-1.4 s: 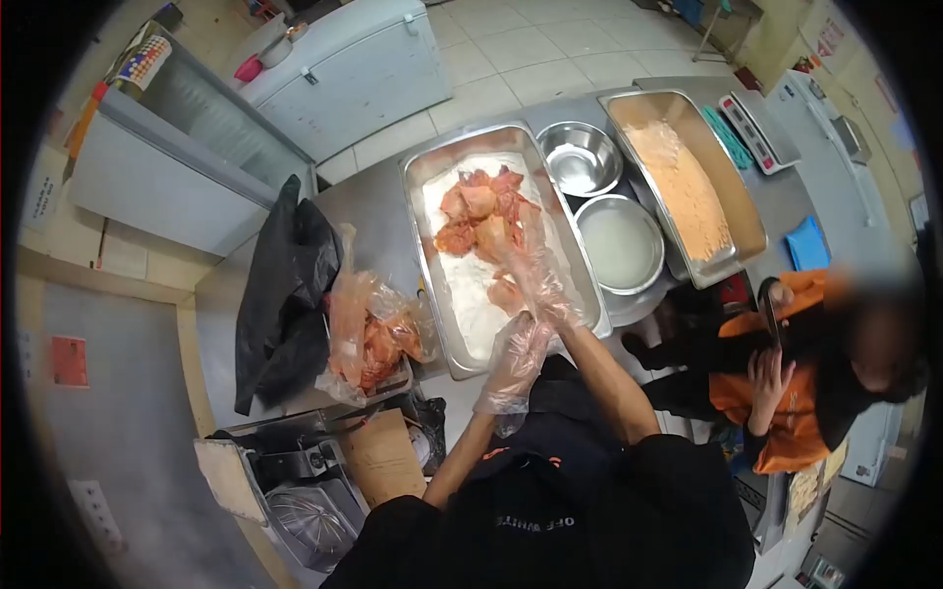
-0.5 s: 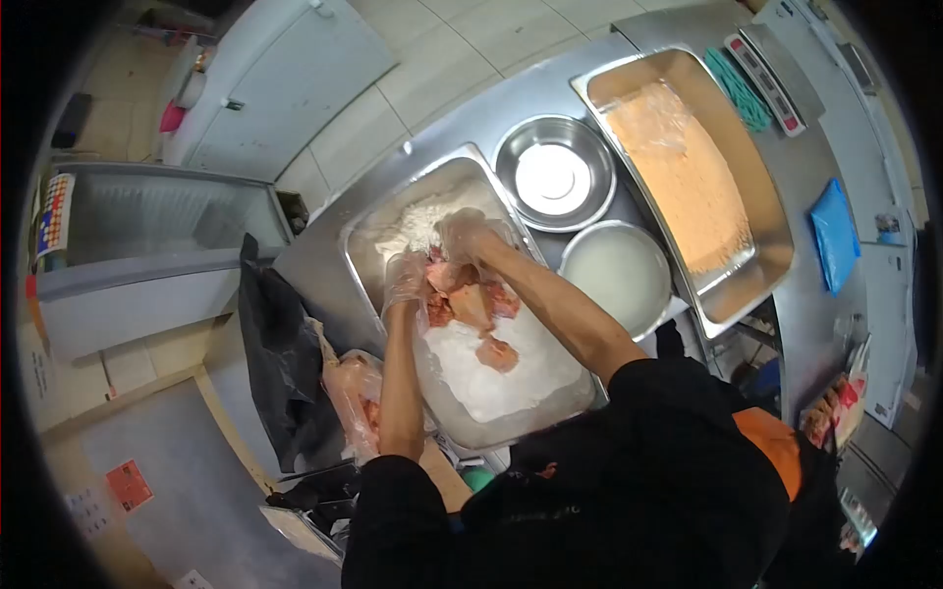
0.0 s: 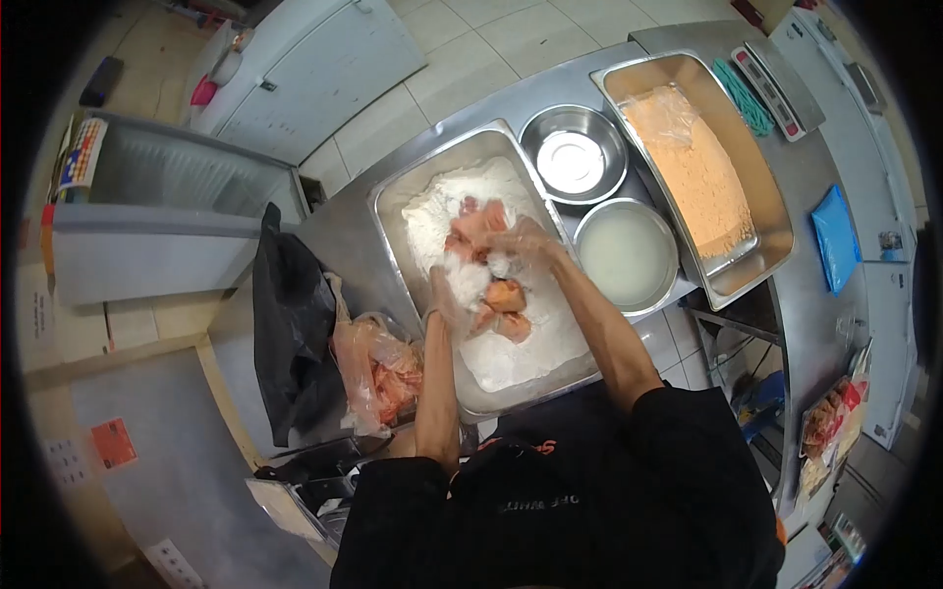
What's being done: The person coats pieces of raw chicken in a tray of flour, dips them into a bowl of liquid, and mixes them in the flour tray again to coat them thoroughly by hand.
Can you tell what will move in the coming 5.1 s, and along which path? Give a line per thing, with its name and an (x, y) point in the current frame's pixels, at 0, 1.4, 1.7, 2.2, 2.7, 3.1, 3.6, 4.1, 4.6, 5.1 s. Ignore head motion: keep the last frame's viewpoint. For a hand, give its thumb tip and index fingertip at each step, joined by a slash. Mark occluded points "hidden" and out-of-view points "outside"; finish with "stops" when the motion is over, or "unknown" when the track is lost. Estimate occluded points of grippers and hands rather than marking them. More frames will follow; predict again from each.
left hand: (441, 264)/(461, 267) (432, 252)/(420, 238) (455, 262)/(454, 263) (464, 276)/(460, 273) (465, 307)/(465, 300) (500, 319)/(493, 310) (510, 337)/(505, 334) (450, 260)/(456, 261) (439, 249)/(435, 255) (462, 277)/(464, 288)
right hand: (487, 250)/(513, 247) (504, 236)/(505, 223) (489, 216)/(496, 208) (511, 240)/(515, 223) (507, 271)/(503, 257) (517, 316)/(520, 304) (543, 327)/(545, 322) (485, 202)/(483, 187) (454, 222)/(455, 218) (504, 259)/(501, 246)

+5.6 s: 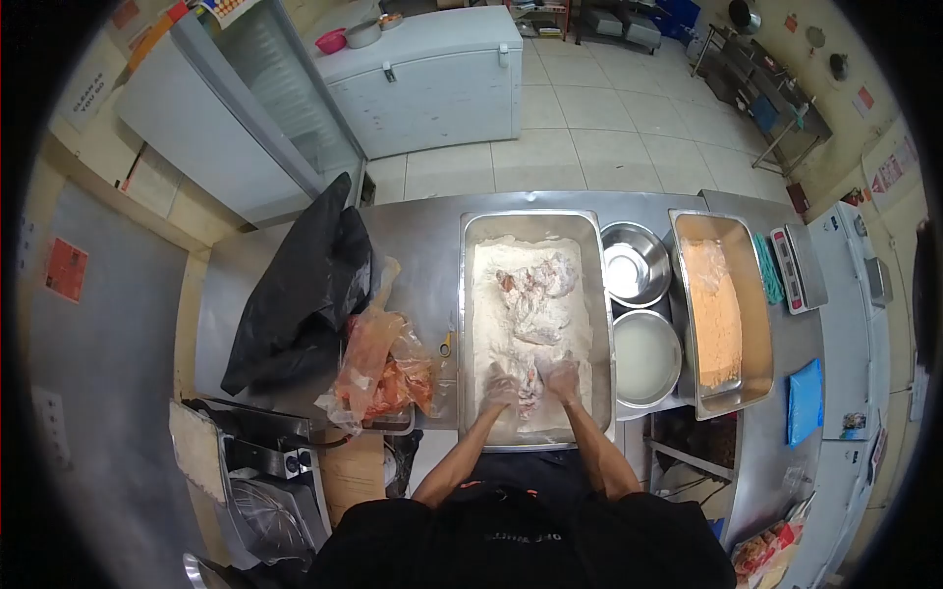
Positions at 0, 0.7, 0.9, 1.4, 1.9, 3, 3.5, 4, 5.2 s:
left hand: (514, 377)/(509, 379) (516, 379)/(502, 367) (512, 367)/(509, 363) (498, 326)/(493, 315) (500, 322)/(499, 310) (507, 353)/(513, 359) (517, 369)/(522, 370) (518, 399)/(514, 399) (507, 288)/(499, 290)
right hand: (541, 368)/(547, 364) (547, 394)/(545, 390) (566, 378)/(564, 376) (562, 348)/(563, 352) (561, 286)/(562, 282) (564, 327)/(567, 325) (548, 351)/(551, 345) (558, 386)/(562, 377) (549, 285)/(551, 281)

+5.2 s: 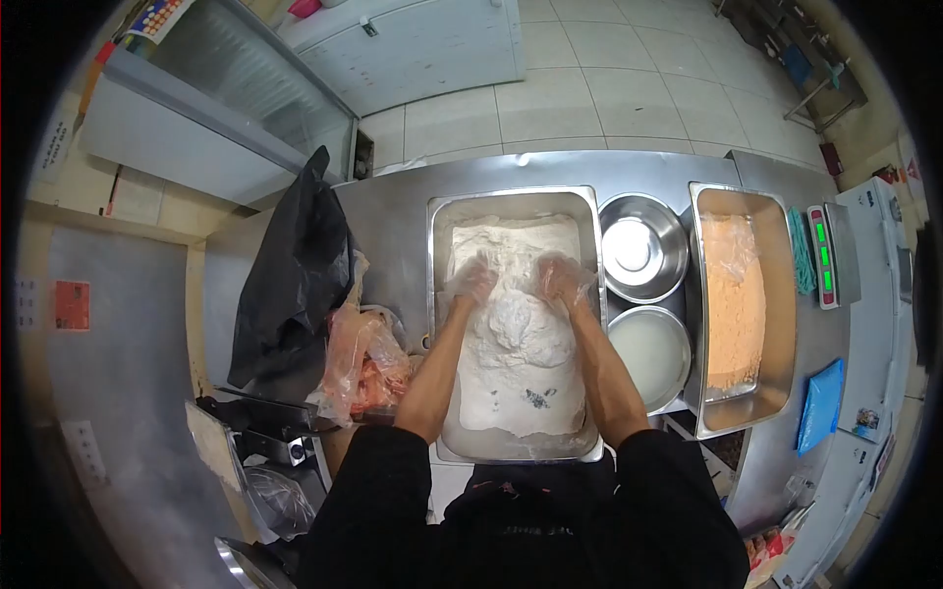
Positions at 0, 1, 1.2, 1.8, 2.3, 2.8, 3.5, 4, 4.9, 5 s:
left hand: (491, 276)/(483, 276) (481, 348)/(499, 353) (473, 337)/(494, 337) (500, 369)/(503, 362) (505, 400)/(505, 404) (485, 375)/(477, 378) (488, 309)/(483, 309) (486, 301)/(483, 302) (490, 382)/(485, 378) (495, 384)/(494, 384)
right hand: (539, 273)/(542, 267) (546, 337)/(553, 333) (554, 335)/(562, 329) (554, 348)/(559, 346) (558, 381)/(561, 381) (539, 384)/(543, 385) (539, 285)/(545, 282) (509, 301)/(513, 305) (546, 371)/(560, 356) (530, 387)/(548, 371)

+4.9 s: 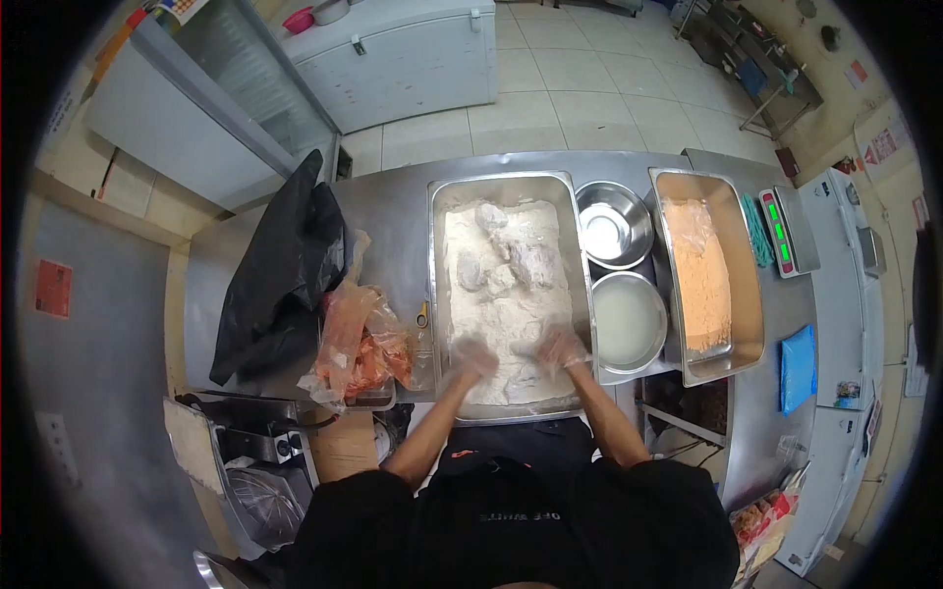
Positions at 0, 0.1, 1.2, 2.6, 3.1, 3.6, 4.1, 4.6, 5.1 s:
chicken piece: (491, 218) (491, 218) (491, 218) (491, 218) (476, 228) (475, 280) (451, 314) (515, 322) (620, 312)
chicken piece: hidden hidden hidden hidden (519, 290) (512, 288) (506, 302) (563, 329) (660, 320)
left hand: (484, 354)/(478, 351) (489, 354)/(487, 357) (486, 348)/(489, 354) (476, 261)/(477, 249) (488, 231)/(482, 232) (481, 281)/(475, 268) (457, 311)/(453, 311) (525, 332)/(525, 324) (633, 315)/(624, 311)
right hand: (537, 337)/(548, 325) (523, 354)/(537, 340) (549, 345)/(552, 341) (543, 304)/(544, 302) (520, 291)/(513, 286) (509, 289)/(510, 288) (499, 297)/(499, 298) (591, 326)/(594, 325) (668, 318)/(670, 315)

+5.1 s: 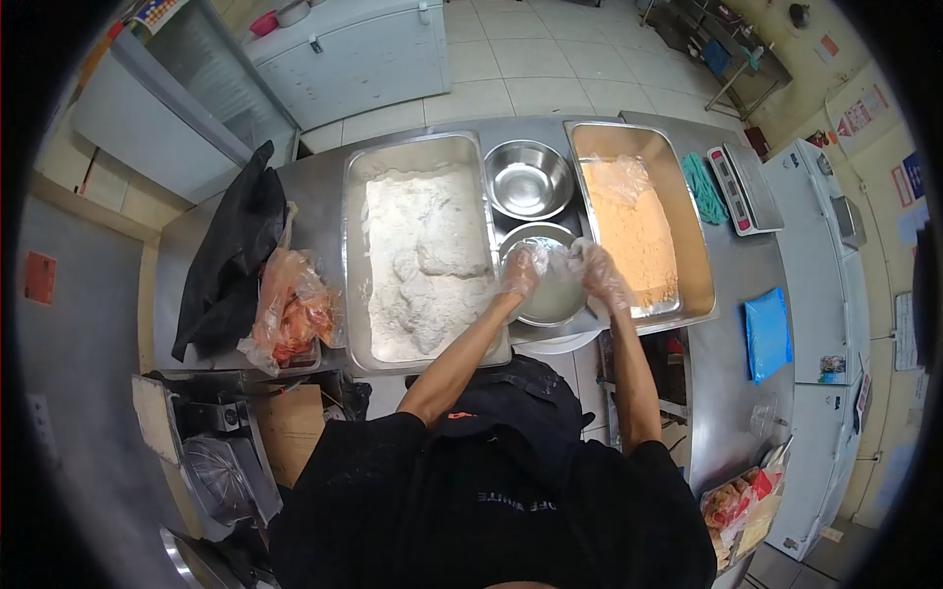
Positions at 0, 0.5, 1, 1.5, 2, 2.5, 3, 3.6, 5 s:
chicken piece: (530, 261) (537, 288) (537, 245) (395, 202) (408, 207) stops
chicken piece: (567, 261) (561, 292) (579, 250) (443, 213) stops
chicken piece: hidden hidden hidden hidden (404, 260) (381, 264) (388, 248) (371, 264) (385, 240)
chicken piece: hidden hidden hidden hidden (441, 255) (447, 270) (428, 248) (427, 251) (418, 235)
left hand: (540, 259)/(531, 257) (541, 282)/(537, 283) (540, 237)/(535, 231) (408, 201)/(407, 193) (414, 257)/(413, 255) (384, 265)/(383, 261) (384, 241)/(382, 239) (371, 268)/(366, 265) (385, 242)/(377, 235)
right hand: (574, 257)/(577, 254) (564, 287)/(565, 289) (578, 238)/(579, 242) (445, 213)/(450, 211) (436, 254)/(438, 251) (450, 275)/(450, 268) (432, 245)/(434, 247) (435, 246)/(440, 238) (406, 232)/(410, 235)

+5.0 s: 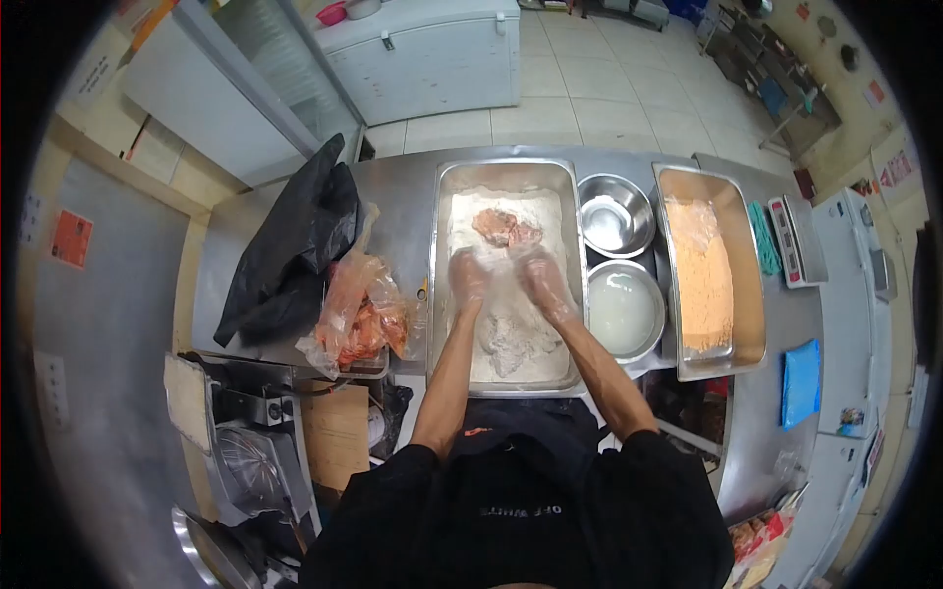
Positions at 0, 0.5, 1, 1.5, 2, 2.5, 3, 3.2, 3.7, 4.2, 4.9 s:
chicken piece: (483, 262) (499, 264) (621, 292) (611, 307) (626, 303) (598, 258) (468, 235) stops
chicken piece: (519, 262) (533, 278) (642, 297) (634, 308) (647, 308) (628, 260) (519, 239) stops
chicken piece: hidden hidden hidden hidden hidden hidden hidden (499, 299) (473, 300) (483, 297) (599, 259)
chicken piece: hidden hidden hidden hidden hidden hidden hidden (550, 309) (557, 295) (526, 284) (646, 281)
left hand: (483, 264)/(476, 256) (511, 268)/(495, 259) (630, 298)/(623, 284) (614, 299)/(611, 301) (631, 305)/(628, 299) (607, 253)/(608, 247) (511, 292)/(502, 285) (521, 307)/(507, 296) (481, 289)/(475, 284) (491, 290)/(487, 288) (597, 254)/(595, 248)
right hand: (515, 261)/(515, 263) (539, 277)/(544, 267) (654, 289)/(655, 288) (645, 299)/(644, 300) (652, 300)/(652, 300) (651, 258)/(650, 252) (537, 282)/(540, 280) (540, 288)/(541, 289) (548, 270)/(548, 274) (523, 281)/(523, 279) (659, 284)/(655, 282)

